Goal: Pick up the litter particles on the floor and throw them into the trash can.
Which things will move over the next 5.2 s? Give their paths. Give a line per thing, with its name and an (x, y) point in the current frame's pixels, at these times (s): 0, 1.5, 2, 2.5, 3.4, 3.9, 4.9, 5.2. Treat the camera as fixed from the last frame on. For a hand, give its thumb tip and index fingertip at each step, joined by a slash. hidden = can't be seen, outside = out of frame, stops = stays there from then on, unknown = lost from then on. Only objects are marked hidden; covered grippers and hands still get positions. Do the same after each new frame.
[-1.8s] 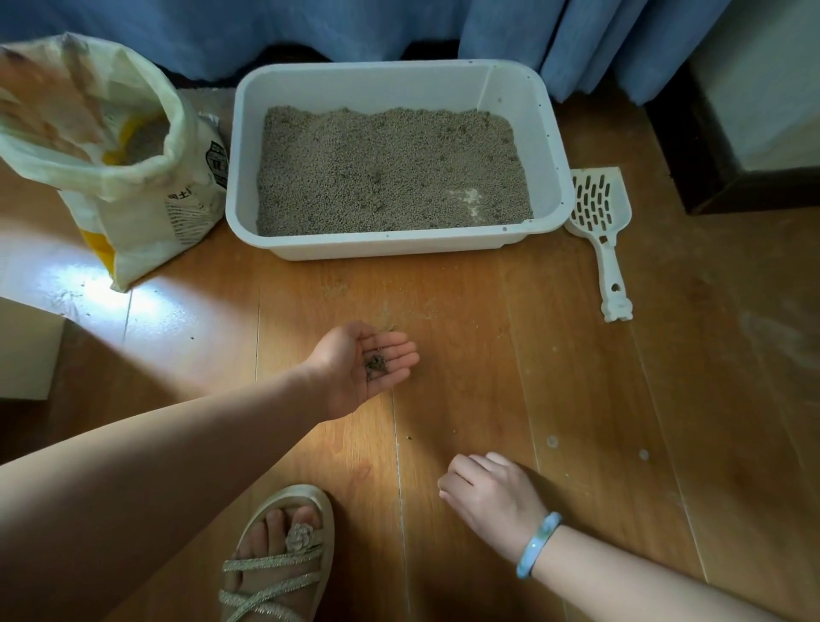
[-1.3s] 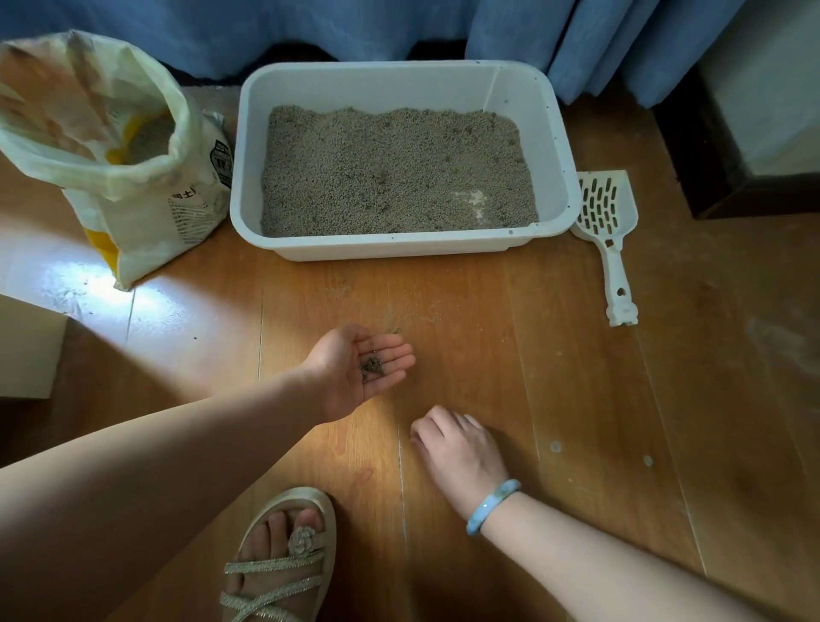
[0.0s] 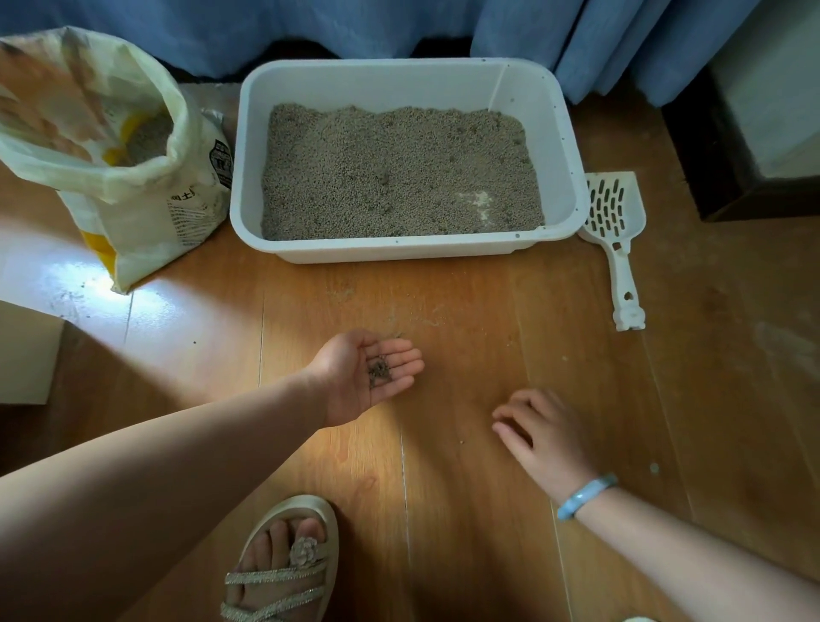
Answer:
handful of grey cat litter particles: (378, 371) (320, 331) (332, 325) (349, 339) (331, 323) (333, 323) stops
left hand: (373, 344)/(412, 351) (314, 308)/(349, 306) (328, 300)/(361, 299) (346, 313)/(379, 315) (327, 298)/(360, 297) (328, 300)/(361, 298) stops
right hand: (497, 417)/(498, 414) (404, 346)/(409, 329) (395, 329)/(401, 335) (359, 315)/(363, 325) (406, 322)/(413, 304) (408, 307)/(412, 311) (413, 293)/(418, 294) (417, 292)/(425, 293)

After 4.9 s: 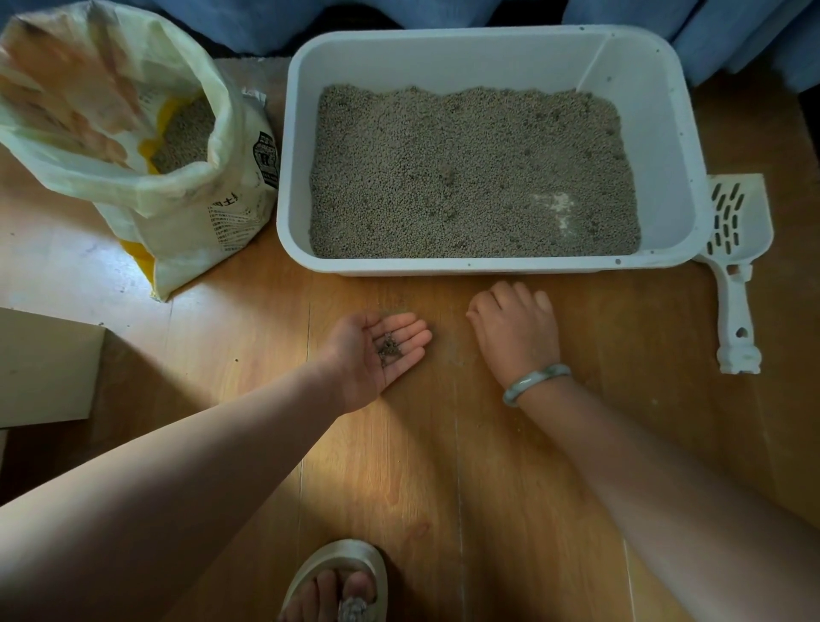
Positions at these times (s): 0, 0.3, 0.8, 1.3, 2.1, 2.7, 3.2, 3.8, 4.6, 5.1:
handful of grey cat litter particles: (388, 348) (395, 347) (406, 361) (414, 377) (404, 368) (427, 370) (465, 334) hidden hidden hidden
left hand: (382, 320)/(419, 321) (389, 320)/(427, 321) (402, 331)/(432, 338) (416, 345)/(448, 356) (399, 338)/(440, 341) (421, 331)/(462, 342) (453, 294)/(507, 297) unknown
right hand: (477, 313)/(483, 314) (481, 311)/(491, 313) (423, 329)/(432, 338) (433, 372)/(431, 371) (480, 418)/(481, 424) (471, 352)/(465, 356) (486, 326)/(464, 312) unknown

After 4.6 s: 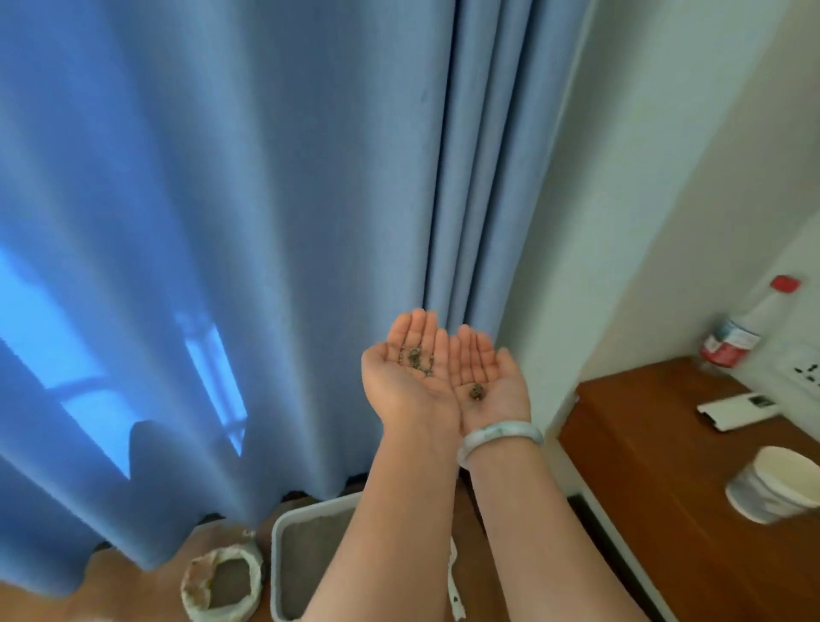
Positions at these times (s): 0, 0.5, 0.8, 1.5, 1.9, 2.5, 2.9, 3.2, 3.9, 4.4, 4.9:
handful of grey cat litter particles: (418, 359) (626, 353) (761, 443) hidden hidden hidden hidden hidden hidden hidden hidden
left hand: (388, 346)/(412, 316) (590, 321)/(645, 277) (710, 390)/outside unknown
right hand: (496, 343)/(473, 337) (801, 334)/(744, 306) outside unknown

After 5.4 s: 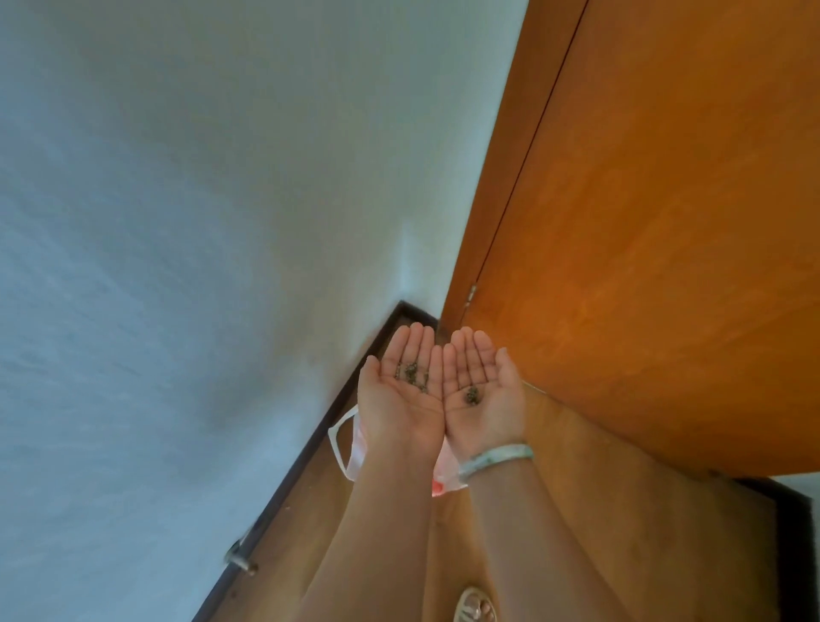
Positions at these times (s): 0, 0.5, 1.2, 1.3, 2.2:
handful of grey cat litter particles: (411, 373) (400, 424) (392, 430) (391, 428) hidden
left hand: (378, 358)/(414, 332) (384, 413)/(404, 400) (377, 413)/(396, 409) (380, 411)/(391, 406) (393, 423)/(398, 418)
right hand: (496, 344)/(466, 335) (441, 410)/(429, 406) (441, 407)/(418, 407) (442, 407)/(417, 406) (428, 410)/(413, 406)

